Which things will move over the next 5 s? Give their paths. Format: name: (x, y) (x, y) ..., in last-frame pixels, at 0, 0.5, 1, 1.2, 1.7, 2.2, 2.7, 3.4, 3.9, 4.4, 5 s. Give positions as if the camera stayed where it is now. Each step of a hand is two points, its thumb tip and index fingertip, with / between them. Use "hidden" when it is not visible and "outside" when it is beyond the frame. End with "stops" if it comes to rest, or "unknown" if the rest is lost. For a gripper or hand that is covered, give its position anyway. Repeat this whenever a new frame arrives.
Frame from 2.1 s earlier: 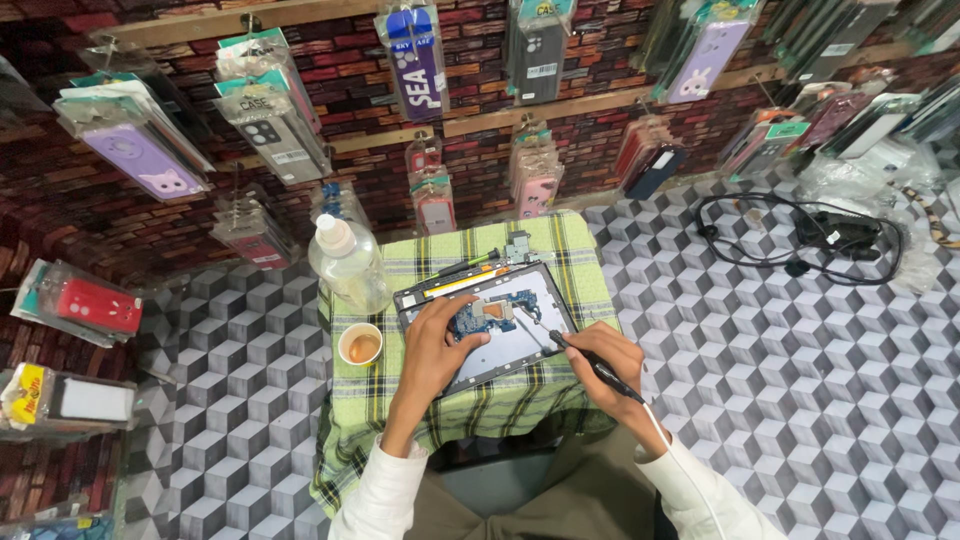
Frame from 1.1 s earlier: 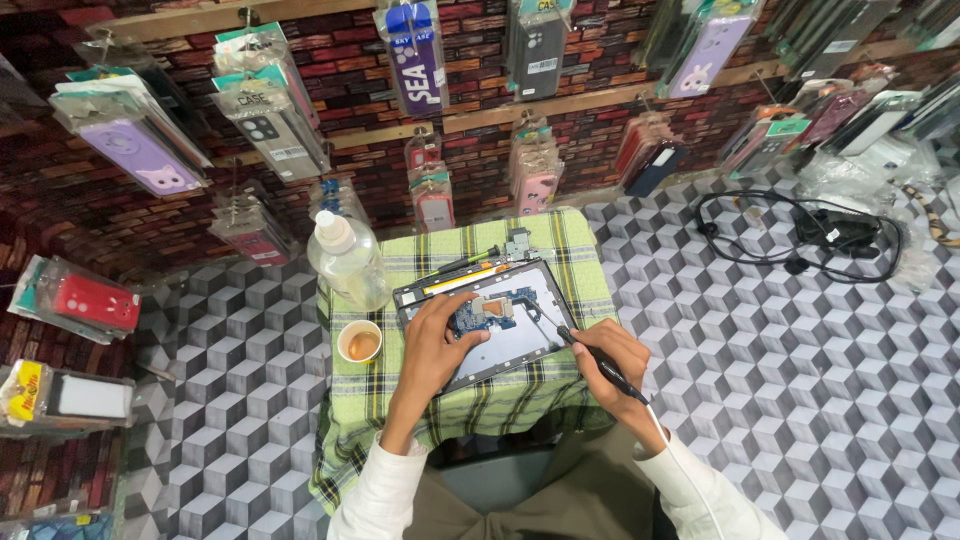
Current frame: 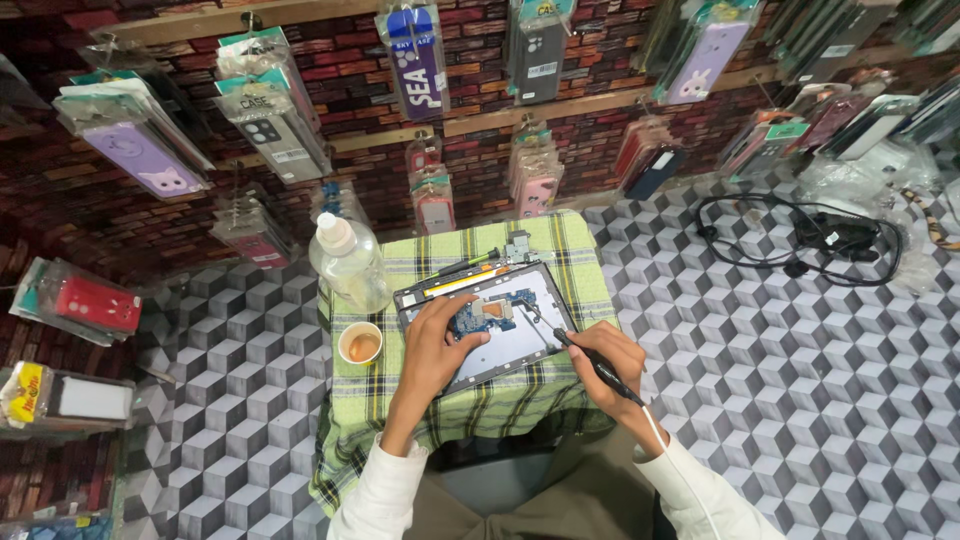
black soldering iron with white cord: (583, 354) (584, 353) (584, 355) (585, 353) (582, 354) (577, 355) (571, 363) (556, 369) stops
right hand: (573, 345)/(574, 338) (572, 345)/(571, 336) (573, 344)/(572, 335) (573, 343)/(573, 337) (572, 344)/(571, 333) (566, 346)/(564, 333) (560, 357)/(556, 344) (541, 366)/(539, 352) stops

